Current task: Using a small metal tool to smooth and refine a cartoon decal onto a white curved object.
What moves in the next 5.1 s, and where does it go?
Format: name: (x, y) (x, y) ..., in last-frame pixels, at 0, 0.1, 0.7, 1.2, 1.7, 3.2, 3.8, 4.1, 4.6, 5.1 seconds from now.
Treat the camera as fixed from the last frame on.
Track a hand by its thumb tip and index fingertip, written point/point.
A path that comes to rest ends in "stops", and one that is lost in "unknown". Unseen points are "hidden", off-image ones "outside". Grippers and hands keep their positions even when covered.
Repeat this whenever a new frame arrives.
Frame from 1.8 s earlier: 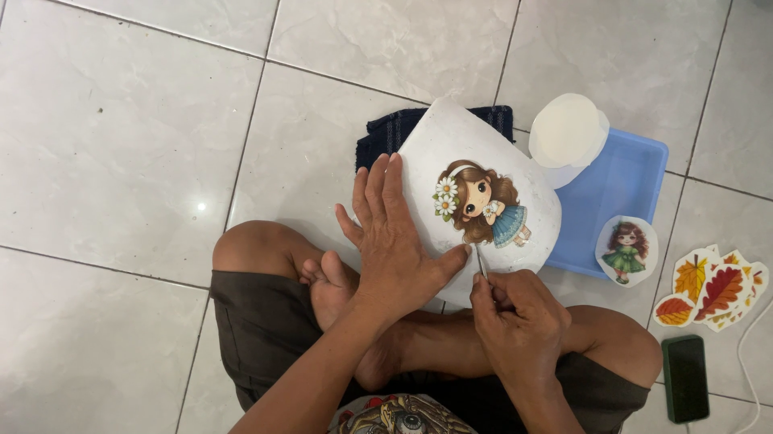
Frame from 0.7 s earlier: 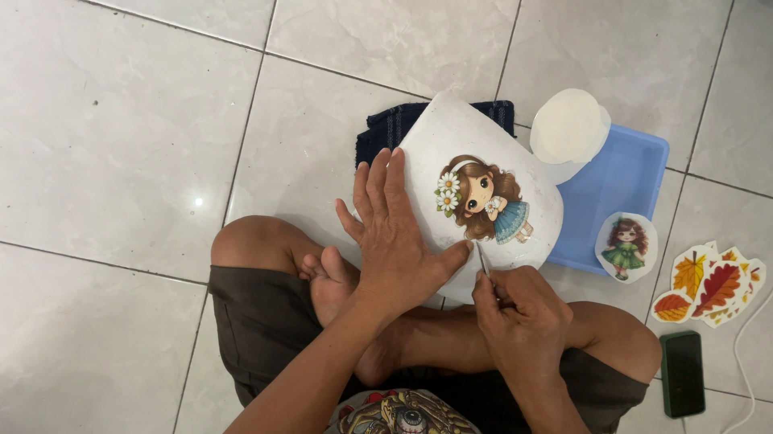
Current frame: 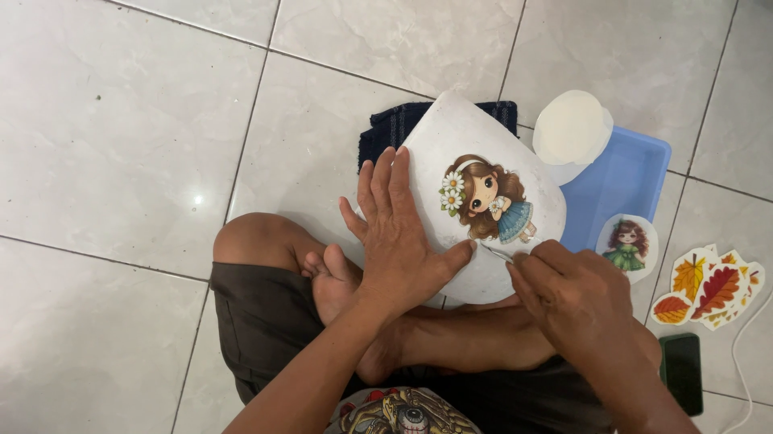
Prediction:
small metal craft knife: (505, 256) (508, 254) (513, 236) (509, 234) (514, 234) (524, 239) (525, 233) (526, 231) (530, 230) (515, 269)
right hand: (521, 270)/(525, 271) (524, 269)/(522, 259) (545, 237)/(528, 231) (543, 232)/(527, 225) (549, 234)/(530, 227) (550, 240)/(539, 234) (563, 227)/(542, 224) (564, 223)/(544, 222) (563, 228)/(547, 222) (518, 281)/(520, 278)

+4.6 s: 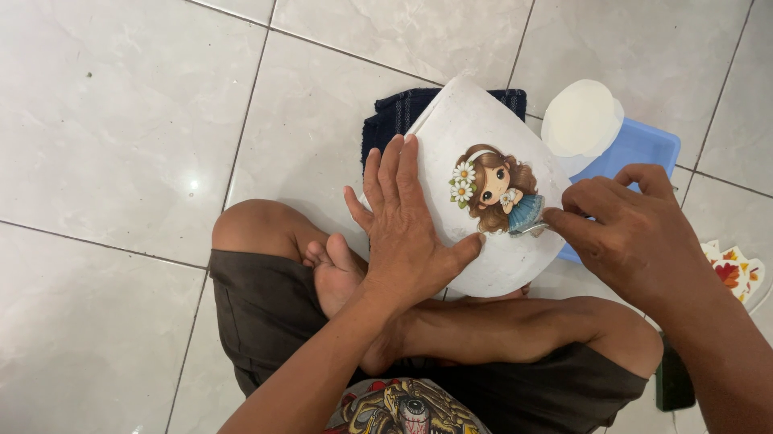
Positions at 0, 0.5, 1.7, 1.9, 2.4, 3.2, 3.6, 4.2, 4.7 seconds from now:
small metal craft knife: (540, 225) (523, 265) (518, 263) (521, 262) (525, 263) (543, 242) (544, 242) (547, 241) (550, 237)
right hand: (573, 224)/(557, 218) (526, 278)/(529, 275) (517, 274)/(522, 275) (521, 276)/(525, 279) (527, 273)/(530, 276) (559, 252)/(554, 239) (563, 251)/(556, 238) (570, 247)/(560, 236) (578, 247)/(564, 232)

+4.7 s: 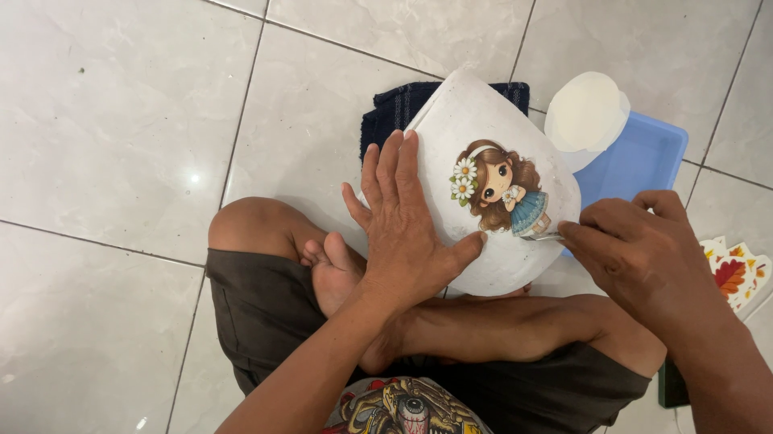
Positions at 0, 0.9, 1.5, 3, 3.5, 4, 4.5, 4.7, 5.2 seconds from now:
small metal craft knife: (553, 236) (555, 228) (557, 225) (561, 222) (570, 232) (551, 265) (551, 261) (547, 260) (544, 266)
right hand: (581, 247)/(567, 231) (596, 229)/(571, 219) (601, 222)/(574, 215) (606, 218)/(580, 212) (607, 240)/(595, 230) (551, 277)/(552, 269) (550, 268)/(551, 262) (548, 268)/(549, 262) (544, 273)/(548, 268)

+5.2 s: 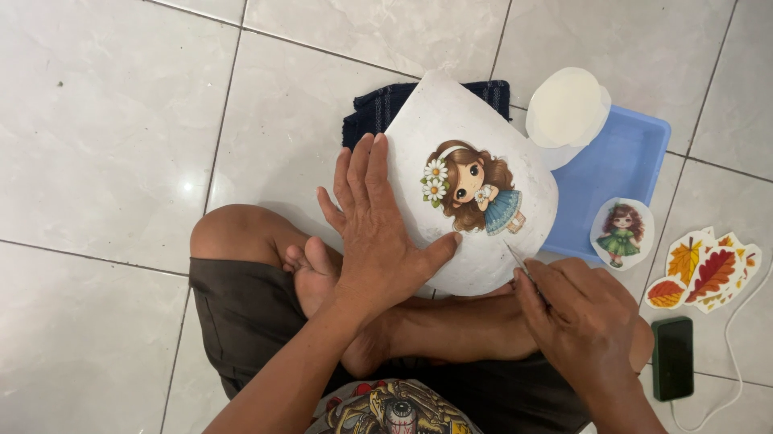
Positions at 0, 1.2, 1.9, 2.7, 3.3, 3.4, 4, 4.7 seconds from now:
small metal craft knife: (523, 265) (514, 280) (522, 262) (519, 259) (520, 260) (520, 261) (525, 265) (544, 240)
right hand: (524, 272)/(527, 267) (513, 284)/(524, 289) (523, 272)/(529, 275) (519, 269)/(524, 272) (520, 270)/(525, 281) (520, 270)/(528, 284) (524, 274)/(530, 281) (557, 244)/(561, 239)

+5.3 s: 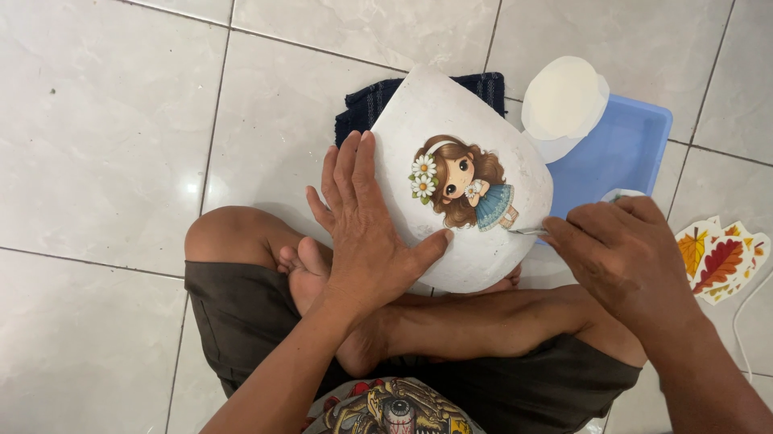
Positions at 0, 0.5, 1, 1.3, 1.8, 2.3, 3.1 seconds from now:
small metal craft knife: (537, 231) (535, 220) (531, 212) (531, 210) (533, 208) (564, 252) (539, 293)
left hand: (448, 237)/(371, 139) (445, 237)/(370, 141) (443, 238)/(368, 142) (444, 238)/(366, 142) (444, 239)/(366, 143) (449, 242)/(374, 144) (515, 280)/(519, 222)
right hand: (551, 238)/(550, 226) (574, 204)/(547, 194) (556, 193)/(538, 188) (555, 189)/(539, 186) (555, 189)/(543, 186) (565, 252)/(553, 228) (504, 265)/(521, 233)

